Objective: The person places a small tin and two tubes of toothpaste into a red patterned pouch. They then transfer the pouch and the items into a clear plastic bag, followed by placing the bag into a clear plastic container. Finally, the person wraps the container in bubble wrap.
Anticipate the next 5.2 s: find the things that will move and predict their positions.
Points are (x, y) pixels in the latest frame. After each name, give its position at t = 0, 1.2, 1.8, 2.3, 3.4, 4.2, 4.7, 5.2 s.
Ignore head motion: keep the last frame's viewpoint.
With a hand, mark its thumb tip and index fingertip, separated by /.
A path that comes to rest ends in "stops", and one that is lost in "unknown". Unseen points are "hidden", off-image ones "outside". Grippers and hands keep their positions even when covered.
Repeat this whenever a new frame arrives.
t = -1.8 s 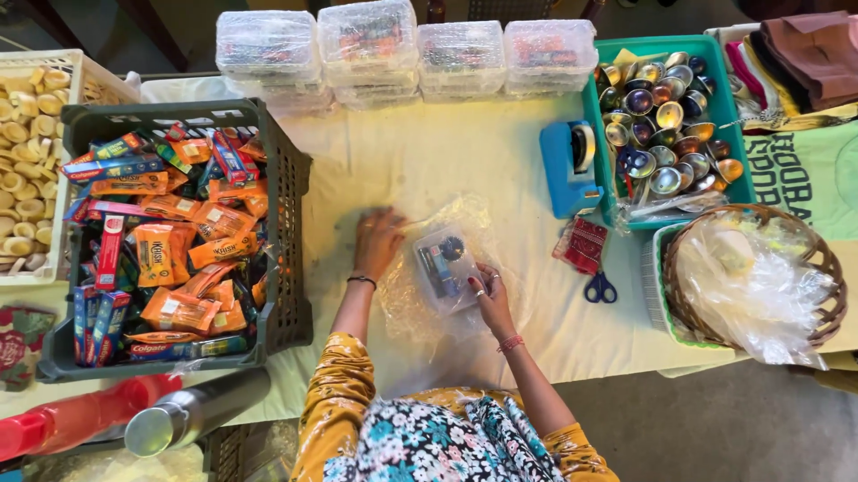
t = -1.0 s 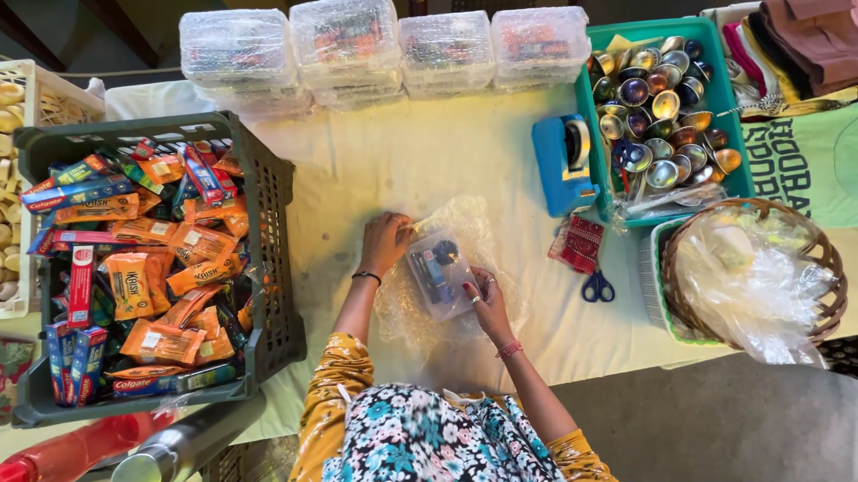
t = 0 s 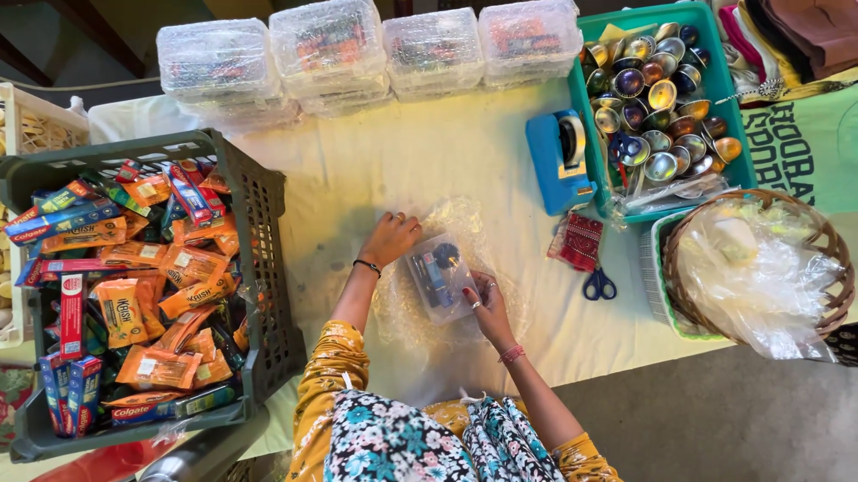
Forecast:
clear plastic container with toiletries: (442, 276) (437, 280) (440, 284) (438, 286) (442, 297) (446, 293) stops
bubble wrap sheet: (442, 278) (437, 282) (446, 288) (435, 284) (435, 298) (441, 301) stops
left hand: (410, 235)/(411, 233) (413, 242)/(420, 230) (416, 259)/(403, 238) (453, 294)/(445, 264) (453, 302)/(437, 271) (389, 274)/(389, 259) (404, 263)/(396, 269) (405, 268)/(395, 273)
right hand: (467, 289)/(469, 273) (458, 295)/(470, 283) (503, 281)/(525, 263) (484, 263)/(496, 258) (461, 332)/(460, 286) (468, 332)/(462, 289) (469, 331)/(463, 289) (470, 329)/(451, 283)

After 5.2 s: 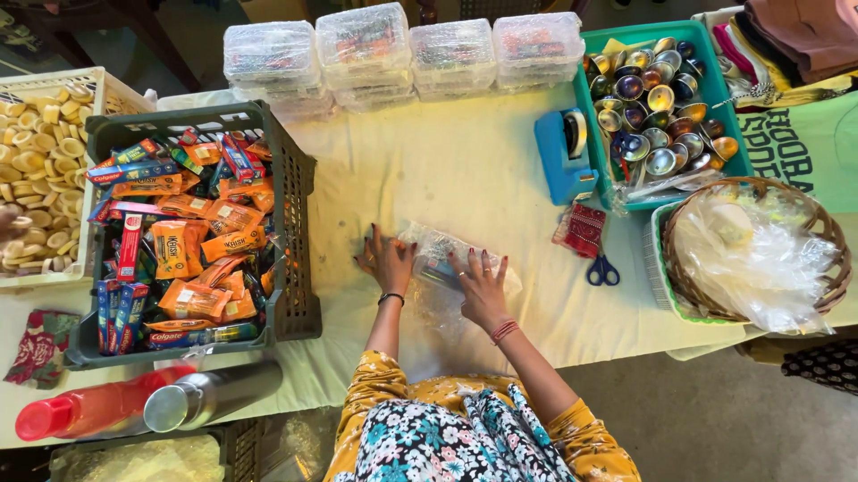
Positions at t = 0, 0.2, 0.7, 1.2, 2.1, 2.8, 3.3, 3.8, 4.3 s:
clear plastic container with toiletries: (452, 266) (450, 262) (459, 257) (455, 263) (447, 263) (459, 262) (458, 288) stops
bubble wrap sheet: (449, 273) (448, 269) (450, 268) (451, 265) (443, 263) (454, 262) (455, 294) (451, 292) (448, 293)
left hand: (413, 245)/(404, 250) (406, 256)/(392, 249) (424, 321)/(433, 302) (443, 290)/(442, 286) (436, 262)/(434, 258) (434, 261)/(429, 240) (446, 268)/(432, 250) (452, 236)/(444, 238) (452, 247)/(440, 242)
right hand: (471, 298)/(453, 251) (475, 290)/(450, 252) (479, 280)/(450, 247) (473, 285)/(450, 256) (458, 269)/(453, 248) (480, 259)/(489, 235) (481, 272)/(491, 263) (468, 264)/(488, 247) (473, 262)/(484, 258)

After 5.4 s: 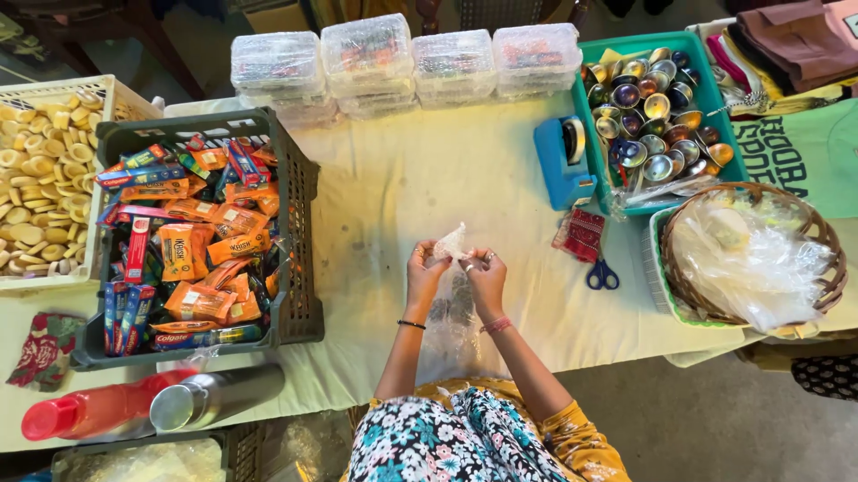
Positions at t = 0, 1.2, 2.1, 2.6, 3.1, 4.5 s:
left hand: (449, 257)/(441, 247) (437, 266)/(428, 245) (435, 262)/(440, 265) (412, 246)/(437, 248) (437, 259)/(410, 242) (440, 262)/(437, 260)
right hand: (462, 259)/(466, 255) (451, 281)/(445, 274) (474, 241)/(471, 228) (476, 257)/(462, 251) (468, 253)/(468, 254) (456, 261)/(455, 251)

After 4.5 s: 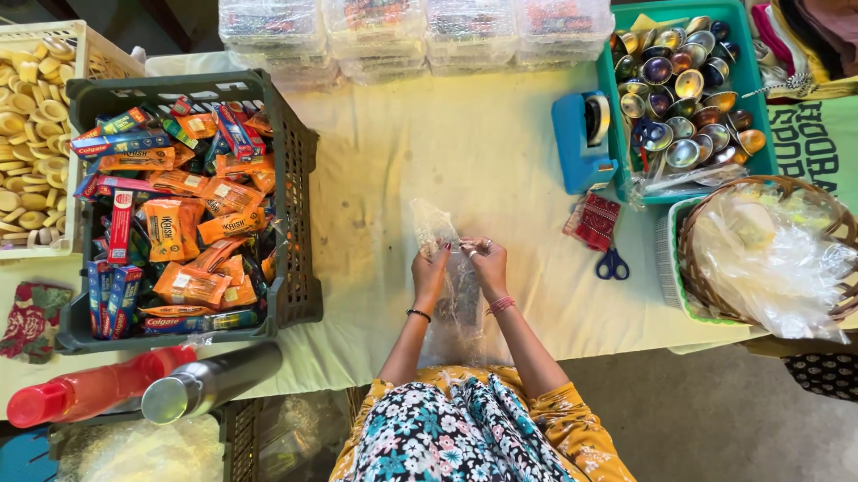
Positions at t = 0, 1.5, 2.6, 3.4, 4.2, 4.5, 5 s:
bubble wrap sheet: (454, 284) (457, 286) (455, 290) (455, 292) (459, 293) (460, 297) (459, 302)
left hand: (448, 247)/(445, 244) (455, 247)/(426, 232) (455, 251)/(427, 234) (448, 251)/(432, 239) (449, 256)/(452, 245) (452, 258)/(455, 248) (451, 273)/(457, 268)
right hand: (465, 246)/(464, 236) (473, 253)/(472, 248) (467, 273)/(463, 260) (462, 268)/(460, 257) (458, 263)/(473, 239) (460, 264)/(472, 243) (465, 265)/(473, 254)

